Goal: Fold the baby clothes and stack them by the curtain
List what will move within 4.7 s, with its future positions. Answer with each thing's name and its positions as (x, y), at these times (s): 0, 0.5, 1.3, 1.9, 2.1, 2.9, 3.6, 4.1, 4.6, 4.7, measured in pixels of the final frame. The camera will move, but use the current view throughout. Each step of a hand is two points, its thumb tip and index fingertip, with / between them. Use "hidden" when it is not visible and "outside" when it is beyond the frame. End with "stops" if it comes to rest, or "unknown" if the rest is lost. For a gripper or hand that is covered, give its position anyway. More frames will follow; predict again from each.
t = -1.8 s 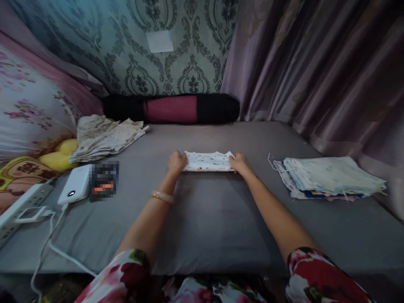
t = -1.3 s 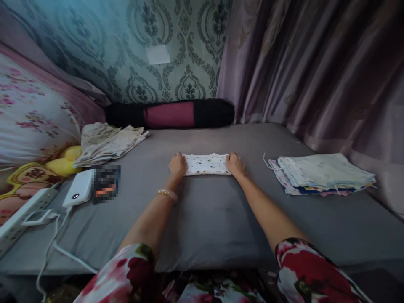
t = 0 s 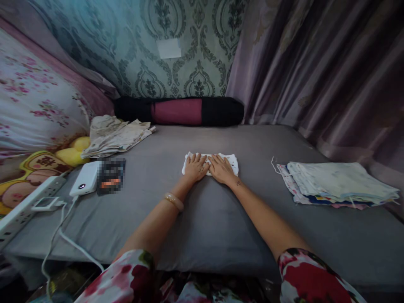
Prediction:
left hand: (207, 164)/(206, 156) (199, 162)/(198, 155) (198, 160)/(195, 153) unknown
right hand: (211, 165)/(209, 157) (217, 164)/(219, 155) (225, 163)/(227, 155) (220, 164)/(224, 158) (220, 163)/(223, 156) (211, 166)/(210, 157) (203, 164)/(204, 155) (200, 163)/(202, 156) (193, 163)/(196, 157) (190, 162)/(193, 155)

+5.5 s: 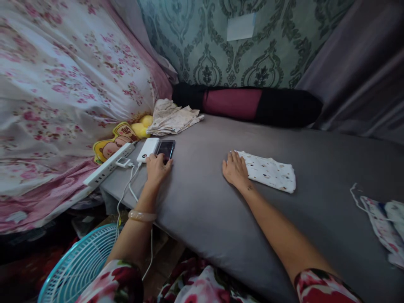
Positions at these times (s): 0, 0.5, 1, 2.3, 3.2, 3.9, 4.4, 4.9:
left hand: (171, 160)/(165, 159) (175, 158)/(168, 158) (221, 156)/(220, 154) (245, 165)/(250, 161) (248, 163)/(246, 156) (246, 163)/(241, 155) (238, 153)/(239, 154) (236, 155)/(237, 153)
right hand: (224, 162)/(229, 153) (224, 162)/(229, 153) (232, 160)/(233, 152) (250, 166)/(251, 158) (265, 166)/(272, 160) (271, 167)/(281, 164) (281, 167)/(278, 168) (282, 171)/(277, 166)

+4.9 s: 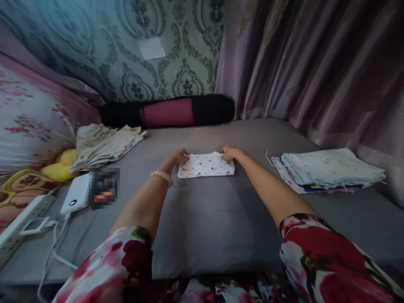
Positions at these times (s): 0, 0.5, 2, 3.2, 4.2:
left hand: (187, 158)/(188, 156) (185, 148)/(186, 146) (202, 158)/(204, 152) (196, 159)/(190, 155) (195, 160)/(192, 155)
right hand: (224, 159)/(221, 156) (224, 148)/(220, 145) (205, 160)/(203, 152) (216, 158)/(219, 152) (216, 158)/(218, 152)

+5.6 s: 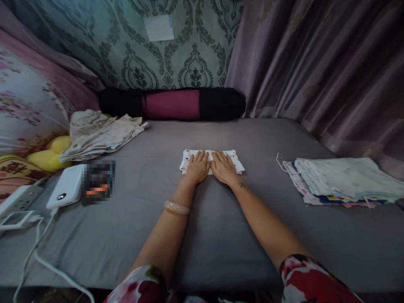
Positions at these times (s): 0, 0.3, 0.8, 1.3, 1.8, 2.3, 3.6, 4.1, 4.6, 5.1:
left hand: (209, 163)/(208, 154) (191, 151)/(193, 147) (179, 152)/(182, 150) (177, 152)/(180, 150) (175, 152)/(178, 150) (174, 151)/(177, 149) (182, 152)/(185, 151) (187, 154)/(188, 152) (188, 156)/(185, 151) (187, 157)/(181, 160)
right hand: (213, 162)/(213, 153) (211, 160)/(211, 152) (200, 159)/(205, 150) (191, 158)/(196, 150) (187, 156)/(192, 150) (181, 160)/(184, 152) (201, 158)/(204, 150) (212, 156)/(216, 149) (217, 156)/(221, 149) (229, 152)/(232, 150)

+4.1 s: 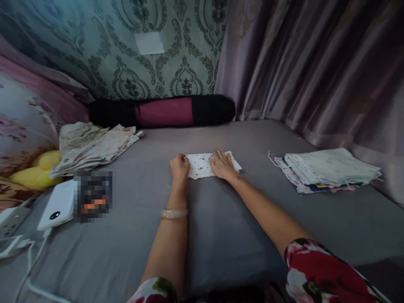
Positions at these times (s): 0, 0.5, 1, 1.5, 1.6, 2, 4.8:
white baby garment with small colored prints: (209, 164) (206, 164) (205, 164) (205, 164) (204, 165) (208, 164) (325, 164)
left hand: (185, 158)/(186, 156) (186, 160)/(183, 155) (186, 161)/(180, 164) unknown
right hand: (210, 157)/(213, 151) (214, 157)/(218, 151) (226, 153)/(228, 150) (227, 158)/(229, 157) (226, 157)/(227, 157) (229, 160)/(228, 159) (352, 154)/(353, 158)

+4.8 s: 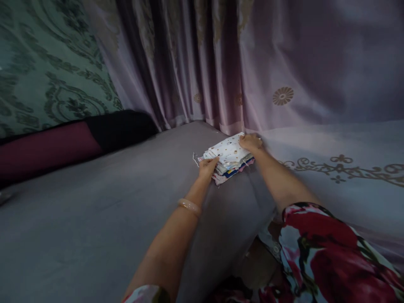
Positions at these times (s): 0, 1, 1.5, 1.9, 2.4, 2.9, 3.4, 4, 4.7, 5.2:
white baby garment with small colored prints: (229, 151) (187, 170) stops
cream baby garment with faint pattern: outside outside outside outside outside outside outside (28, 201) (112, 171) (114, 169)
left hand: (219, 157)/(217, 164) (63, 213)/(71, 211) (62, 215)/(63, 211) (62, 215)/(64, 211) outside outside outside (44, 167)/(47, 171) (100, 145)/(102, 150) (4, 177)/(13, 193)

